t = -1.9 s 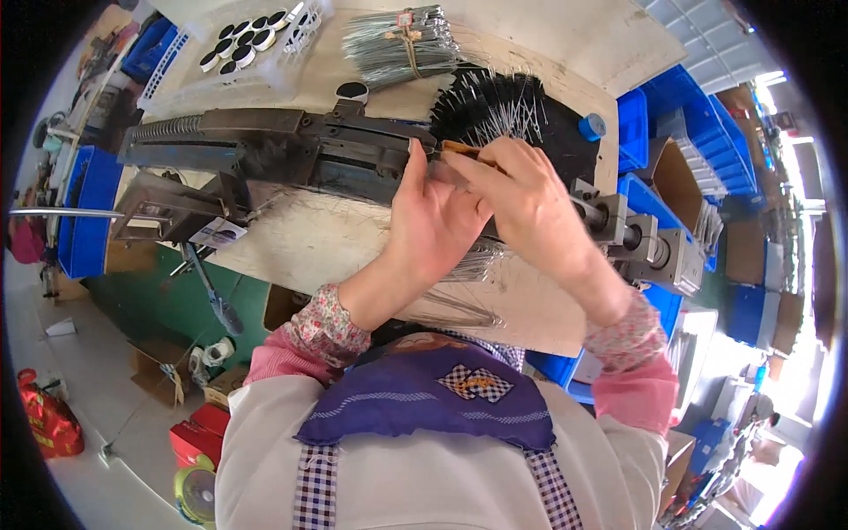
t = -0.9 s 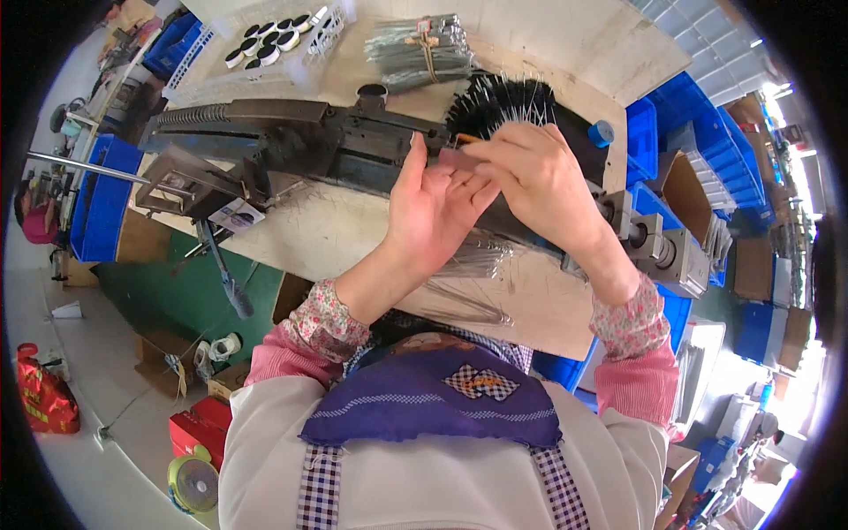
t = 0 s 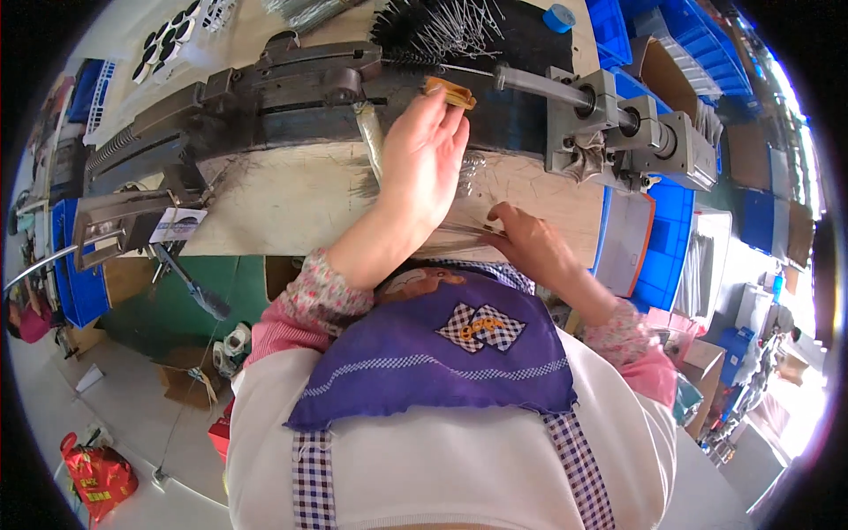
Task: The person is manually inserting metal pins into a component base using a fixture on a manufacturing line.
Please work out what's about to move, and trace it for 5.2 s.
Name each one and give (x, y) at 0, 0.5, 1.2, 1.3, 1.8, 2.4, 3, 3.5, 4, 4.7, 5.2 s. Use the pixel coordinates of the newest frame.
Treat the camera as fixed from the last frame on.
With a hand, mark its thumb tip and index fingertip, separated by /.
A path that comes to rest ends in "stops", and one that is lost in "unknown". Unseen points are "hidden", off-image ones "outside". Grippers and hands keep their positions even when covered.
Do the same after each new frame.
yellow bristle holder: (450, 93) (476, 98) (476, 98) (476, 98) (476, 98) (476, 98) (476, 98) (476, 98) (476, 98) (458, 108) (451, 117)
flat metal comb blade: (524, 159) (572, 198) (538, 89) (481, 77) (458, 94) (440, 67) (505, 58) (397, 49) (385, 53) (462, 95) (451, 103)
silver clamp lever: (370, 138) (370, 138) (370, 138) (370, 138) (370, 138) (370, 138) (370, 138) (370, 138) (353, 140) stops
blue-handled machine lever: (208, 302) (181, 301) (189, 302) stops
wire stem for a black bristle brush: hidden (508, 197) (309, 163) hidden hidden hidden (478, 55) (368, 47) (365, 53) (425, 69) (425, 69)
left hand: (425, 93)/(444, 87) (191, 293)/(148, 295) (342, 180)/(354, 190) (378, 165)/(392, 182) (243, 230)/(250, 222) (391, 78)/(391, 72) (478, 89)/(453, 86) (340, 118)/(350, 106) (379, 123)/(385, 116) (223, 208)/(237, 203) (360, 119)/(383, 141)
right hand: (487, 230)/(498, 211) (542, 190)/(545, 184) (518, 95)/(505, 75) (503, 83)/(489, 63) (479, 88)/(473, 76) (461, 69)/(450, 53) (490, 67)/(499, 53) (388, 53)/(387, 40) (376, 67)/(377, 56) (472, 103)/(475, 92) (471, 109)/(469, 104)

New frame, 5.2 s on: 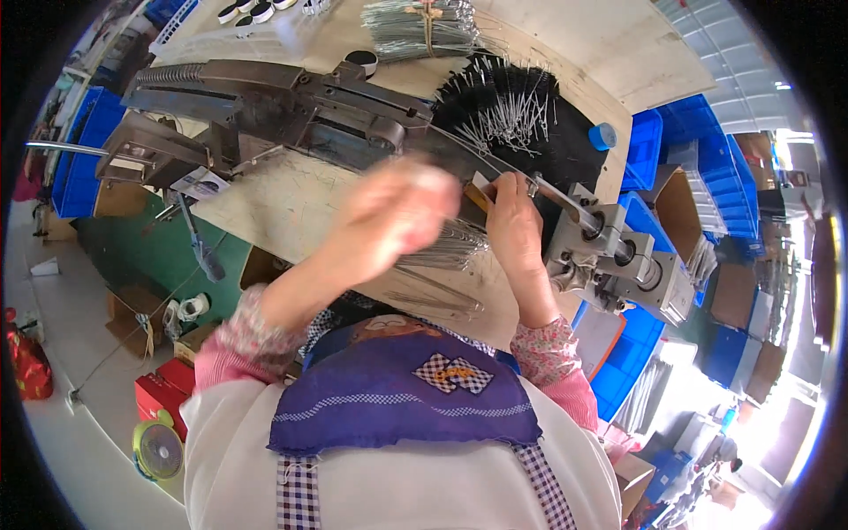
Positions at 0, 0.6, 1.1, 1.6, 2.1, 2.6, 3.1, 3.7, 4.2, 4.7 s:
yellow bristle holder: (478, 197) (472, 132) (483, 166) (499, 157) (461, 140) (451, 126) (475, 129) (451, 133) (460, 157) (480, 195)
flat metal comb blade: (484, 184) (493, 162) (504, 138) (513, 125) (481, 128) (443, 139) (498, 130) hidden hidden hidden
left hand: (413, 177)/(422, 203) (470, 144)/(478, 166) (462, 149)/(472, 176) (463, 133)/(515, 154) (395, 121)/(473, 143) (386, 122)/(463, 137) (401, 111)/(477, 129) (386, 123)/(455, 141) (430, 147)/(450, 152) (296, 250)/(274, 206)
right hand: (497, 196)/(498, 191) (503, 132)/(496, 119) (489, 153)/(485, 150) (505, 139)/(494, 128) (507, 139)/(498, 125) (483, 154)/(471, 136) (518, 145)/(509, 131) (489, 167)/(486, 127) (485, 265)/(480, 235) (452, 301)/(463, 291)

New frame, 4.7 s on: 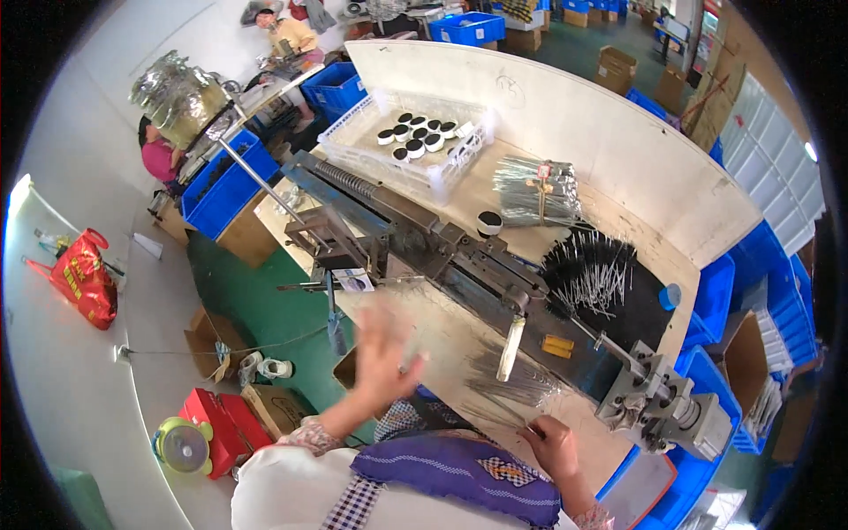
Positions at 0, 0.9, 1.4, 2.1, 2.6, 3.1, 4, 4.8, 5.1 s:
yellow bristle holder: (558, 346) (558, 346) (558, 346) (558, 346) (558, 346) (558, 346) (562, 346) (587, 350) (601, 352)
flat metal comb blade: hidden (608, 405) (570, 339) (578, 336) (583, 334) (559, 297) (568, 341) hidden hidden
silver clamp lever: (510, 348) (510, 348) (510, 348) (510, 348) (510, 348) (451, 296) (500, 337) stops
wire stem for a black bristle brush: (572, 318) (572, 318) (572, 313) (572, 285) hidden hidden hidden hidden hidden
wire stem for a black bristle brush: (505, 408) (432, 335) (344, 242) (498, 405) (568, 319) (548, 287) (576, 311) (575, 328) (553, 309)
left hand: (409, 359)/(406, 321) (484, 383)/(489, 389) (347, 248)/(350, 264) (482, 401)/(469, 406) (556, 321)/(553, 316) (473, 288)/(474, 321) (359, 330)/(336, 310) (583, 346)/(575, 368) (554, 311)/(556, 330)
right hand: (519, 434)/(530, 428) (595, 401)/(597, 385) (587, 344)/(587, 332) (589, 306)/(590, 302) (582, 333)/(585, 321) (549, 303)/(551, 298) (563, 345)/(571, 341) (557, 364)/(568, 353) (613, 359)/(613, 351)

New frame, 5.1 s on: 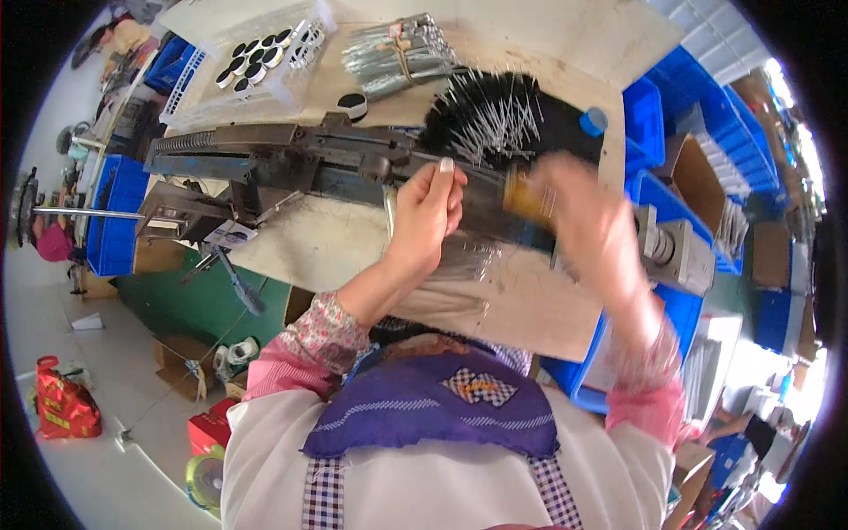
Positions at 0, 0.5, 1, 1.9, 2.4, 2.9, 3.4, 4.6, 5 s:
yellow bristle holder: (526, 195) (463, 158) (444, 157) (443, 160) (434, 148) (489, 206) (494, 226) stops
flat metal comb blade: hidden (488, 119) (470, 145) (436, 136) (474, 195) (507, 252) (529, 295) (485, 193) (487, 199)
silver clamp lever: (391, 212) (391, 212) (391, 212) (391, 212) (391, 212) (391, 212) (391, 212) (411, 218) (314, 198)
blue-handled machine lever: (246, 295) (246, 295) (246, 295) (246, 295) (246, 295) (246, 295) (193, 314) (238, 298) (238, 298)
wire stem for a black bristle brush: (457, 166) (448, 153) hidden hidden hidden (470, 161) (470, 161) (466, 162) (473, 172)
wire stem for a black bristle brush: hidden hidden hidden hidden hidden hidden (467, 293) (430, 230) (260, 238)
left hand: (449, 165)/(462, 185) (448, 161)/(467, 180) (386, 142)/(464, 150) (373, 146)/(450, 152) (374, 138)/(438, 158) (467, 209)/(488, 203) (208, 317)/(168, 312) (430, 252)/(440, 271) (282, 253)/(306, 249)
right hand: (544, 199)/(538, 188) (472, 147)/(464, 144) (491, 170)/(468, 141) (467, 147)/(455, 134) (470, 176)/(463, 153) (485, 319)/(484, 310) (511, 297)/(515, 285) (511, 189)/(502, 176) (507, 188)/(502, 176)

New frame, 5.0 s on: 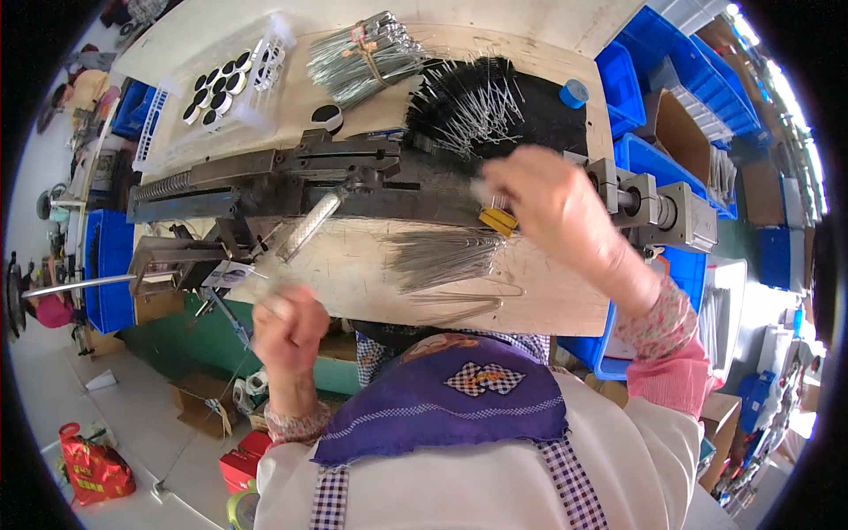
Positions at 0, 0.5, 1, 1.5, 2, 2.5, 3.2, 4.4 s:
yellow bristle holder: (498, 220) (498, 220) (498, 220) (498, 220) (501, 233) (568, 248) (454, 158) (429, 153)
flat metal comb blade: (485, 192) (502, 166) (414, 146) (427, 158) (519, 196) (610, 246) (470, 114) (420, 142)
silver clamp lever: (307, 227) (307, 227) (307, 227) (392, 219) (396, 227) stops
wire stem for a black bristle brush: (257, 276) (482, 161) (406, 147) (439, 151) (470, 155) (453, 157) (435, 156) hidden
left hand: (284, 289)/(308, 280) (469, 180)/(462, 185) (352, 206)/(386, 221) (390, 229)/(384, 225) (265, 241)/(281, 240) (466, 161)/(475, 183) (429, 158)/(477, 165) (358, 158)/(438, 153)
right hand: (504, 177)/(497, 166) (497, 178)/(495, 158) (411, 152)/(410, 137) (444, 173)/(431, 155) (518, 230)/(524, 222) (580, 229)/(586, 222) (462, 145)/(449, 142) (451, 148)/(445, 135)

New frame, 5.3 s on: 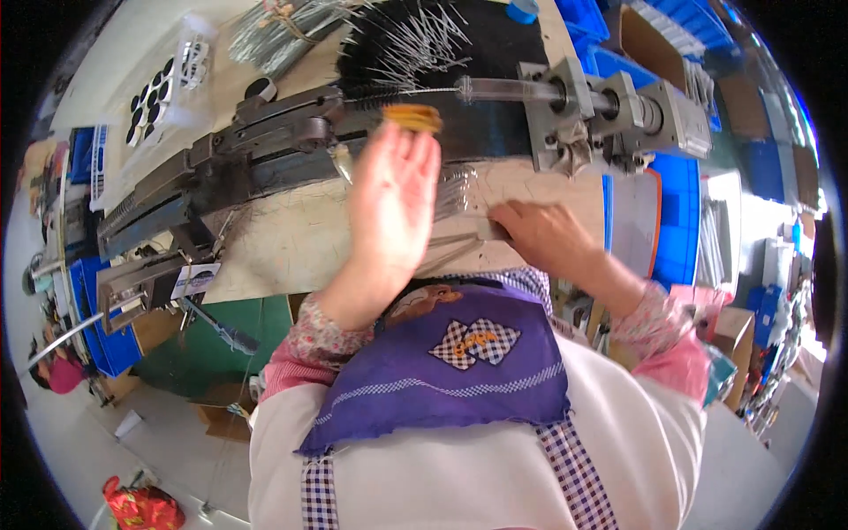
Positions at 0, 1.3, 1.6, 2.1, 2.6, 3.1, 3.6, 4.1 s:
yellow bristle holder: (412, 118) (458, 134) (458, 134) (458, 134) (458, 134) (458, 134) (464, 114) (559, 156)
flat metal comb blade: hidden (465, 90) (429, 120) (410, 102) (389, 84) (338, 108) (469, 94) (589, 131)
silver clamp lever: (343, 164) (343, 164) (290, 175) (258, 201) (292, 194) (335, 187) (329, 195) (329, 195)
wire stem for a black bristle brush: hidden hidden hidden (469, 108) (360, 90) (331, 111) (385, 101) (385, 101)
left hand: (381, 126)/(403, 120) (355, 215)/(373, 226) (248, 205)/(256, 215) (459, 118)/(460, 129) (283, 146)/(295, 131) (383, 175)/(377, 173) (222, 233)/(241, 225) (470, 117)/(475, 140)
right hand: (505, 227)/(498, 213) (487, 90)/(464, 77) (453, 113)/(444, 100) (440, 73)/(441, 60) (362, 95)/(362, 84) (339, 117)/(346, 104) (477, 104)/(485, 96) (553, 122)/(568, 121)

